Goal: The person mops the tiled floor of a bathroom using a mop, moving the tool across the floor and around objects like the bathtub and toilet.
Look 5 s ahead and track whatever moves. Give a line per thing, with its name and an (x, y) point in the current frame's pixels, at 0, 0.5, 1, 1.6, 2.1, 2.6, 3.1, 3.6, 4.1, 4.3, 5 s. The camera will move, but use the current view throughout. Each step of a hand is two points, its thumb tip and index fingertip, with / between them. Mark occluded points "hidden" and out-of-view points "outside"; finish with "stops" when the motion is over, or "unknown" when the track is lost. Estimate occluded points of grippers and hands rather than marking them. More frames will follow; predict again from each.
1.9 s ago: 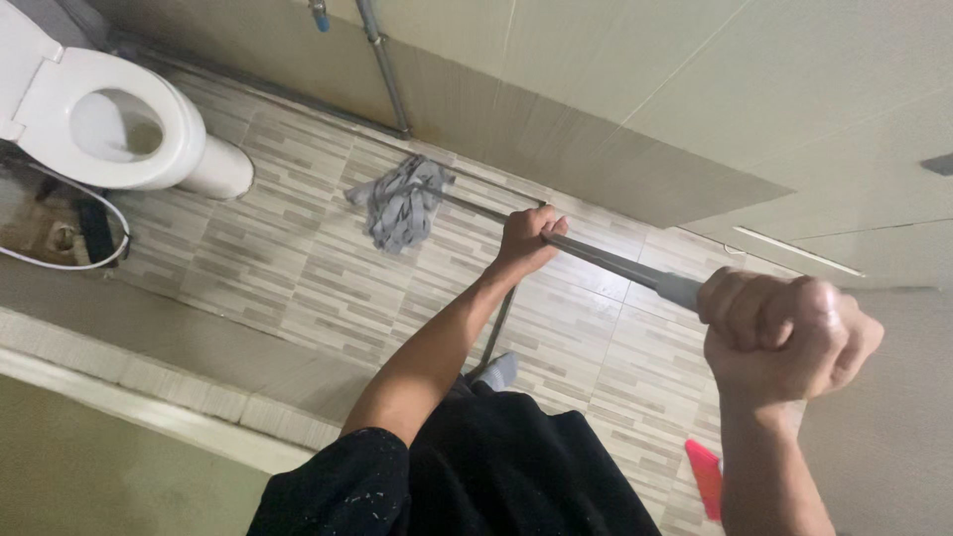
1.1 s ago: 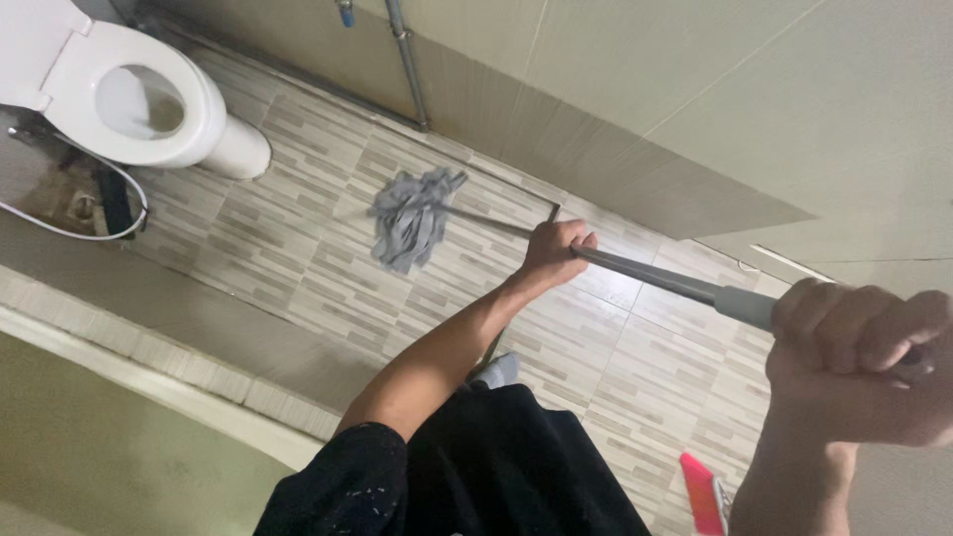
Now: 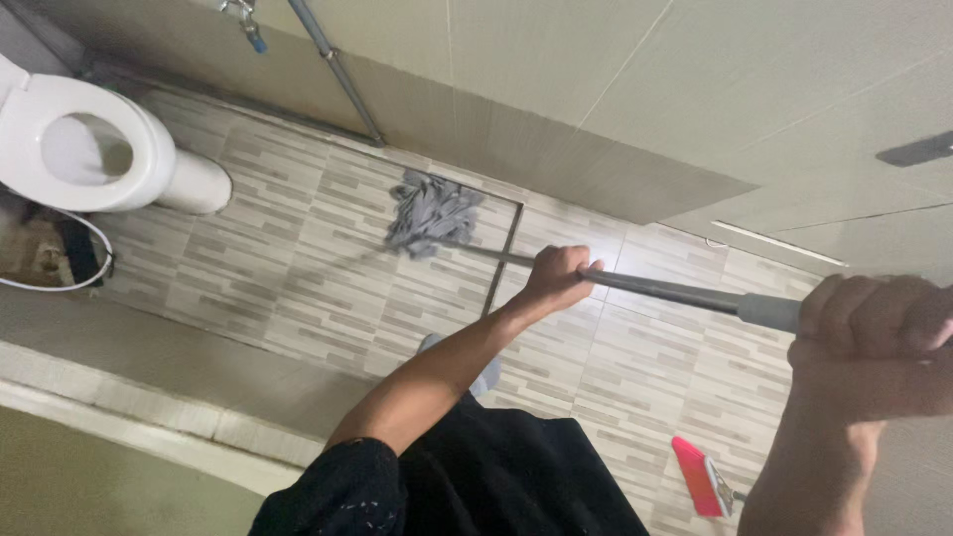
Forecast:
grey string mop with metal handle: (614, 280) (621, 293) (687, 238) (774, 220) (731, 282) (827, 259) (728, 337) (801, 343) (732, 417) (810, 412) (942, 450)
left hand: (604, 262)/(577, 277) (597, 289)/(583, 299) (657, 244)/(631, 253) (715, 212)/(686, 227) (667, 286)/(657, 293) (748, 235)/(720, 252) (672, 328)/(658, 338) (744, 293)/(712, 307) (675, 397)/(665, 399) (745, 378)/(721, 387) (842, 407)/(821, 417)
right hand: outside/(886, 347) (949, 243)/(903, 294) outside outside outside outside outside outside outside outside outside

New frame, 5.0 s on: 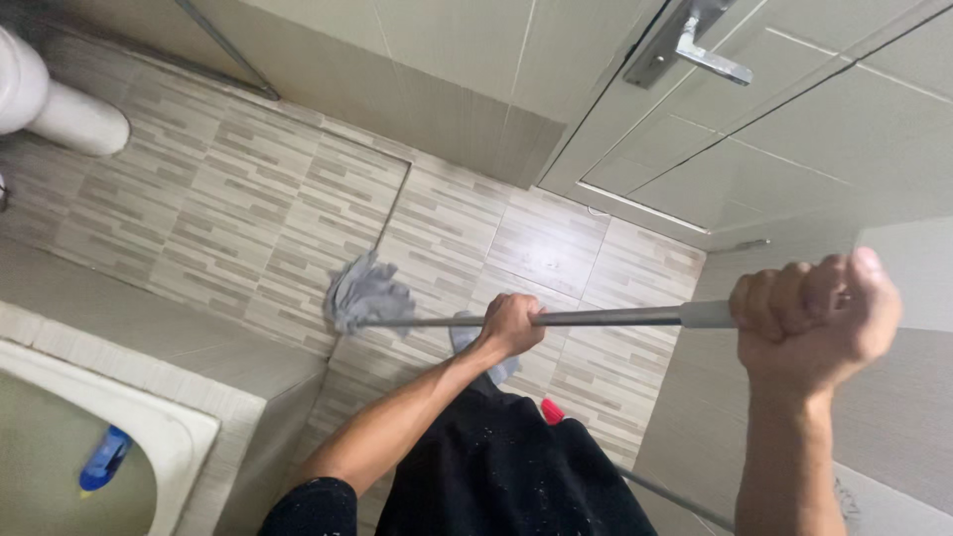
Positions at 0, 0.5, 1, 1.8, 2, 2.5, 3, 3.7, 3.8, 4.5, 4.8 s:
grey string mop with metal handle: (558, 319) (633, 249) (603, 284) (641, 297) (620, 297) (717, 320) (668, 329) (766, 476) (788, 499) (751, 486) (831, 530)
left hand: (550, 309)/(534, 321) (618, 235)/(597, 245) (583, 294)/(574, 298) (620, 298)/(606, 298) (597, 309)/(595, 305) (716, 310)/(674, 310) (652, 307)/(625, 311) (744, 427)/(710, 422) (772, 451)/(736, 443) (704, 422)/(680, 428) (798, 464)/(756, 456)
right hand: (871, 268)/(830, 332) outside/(946, 357) (941, 212)/(888, 280) outside outside/(910, 293) outside outside/(938, 531) outside outside outside outside

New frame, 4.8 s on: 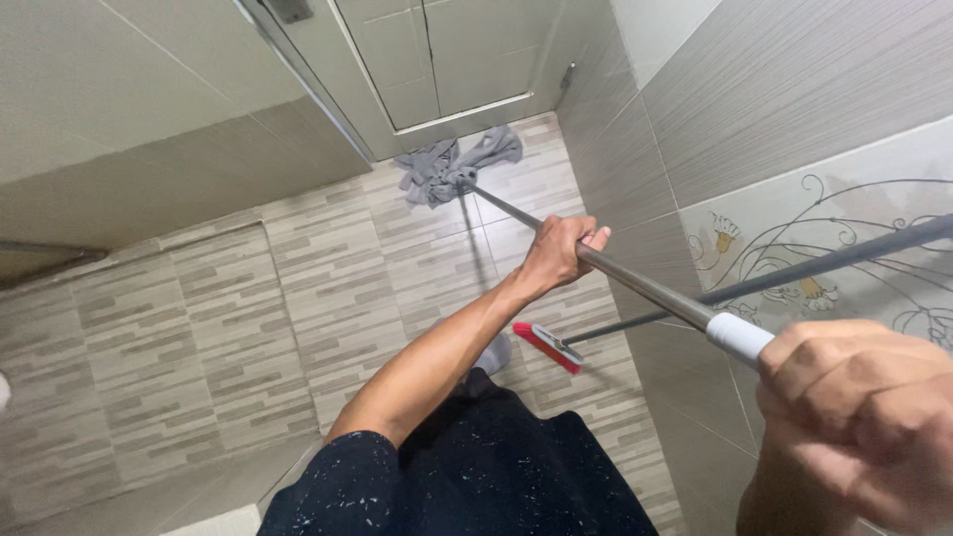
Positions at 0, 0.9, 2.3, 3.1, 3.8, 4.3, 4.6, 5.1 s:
grey string mop with metal handle: (610, 268) (604, 249) (611, 317) (675, 291) (700, 265) (697, 341) (716, 358) (609, 383)
left hand: (606, 233)/(577, 252) (604, 219)/(576, 249) (602, 301)/(572, 314) (671, 275)/(644, 278) (690, 248)/(659, 247) (677, 320)/(647, 319) (705, 335)/(672, 330) (573, 361)/(570, 360)
right hand: (782, 435)/(880, 450) (899, 398)/(892, 418) (902, 446)/(884, 489) outside/(911, 514) (951, 432)/(847, 446) outside outside outside

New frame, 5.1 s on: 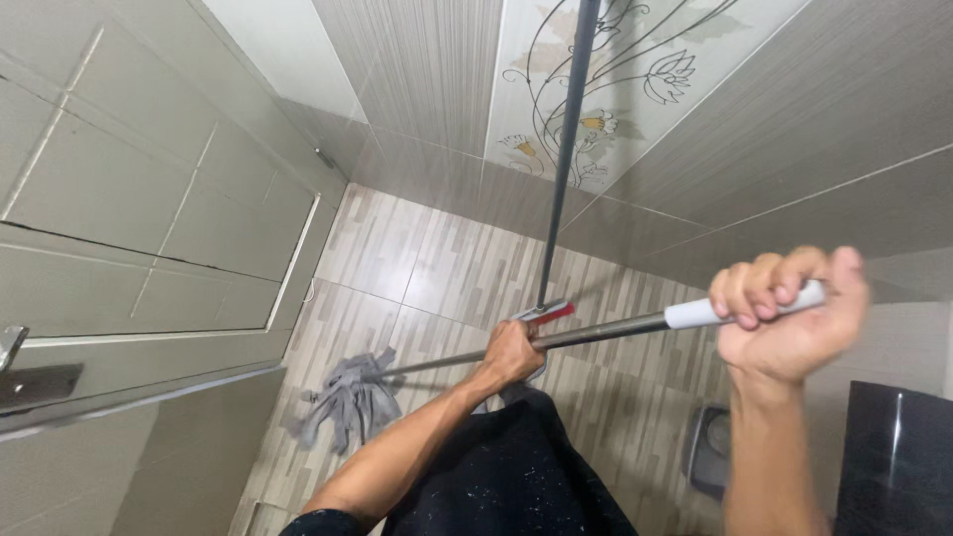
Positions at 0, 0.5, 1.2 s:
grey string mop with metal handle: (563, 339) (601, 332) (631, 362)
left hand: (537, 340)/(536, 341) (590, 299)/(573, 316) (623, 320)/(604, 332)
right hand: (862, 259)/(787, 311) (938, 435)/(901, 451) outside

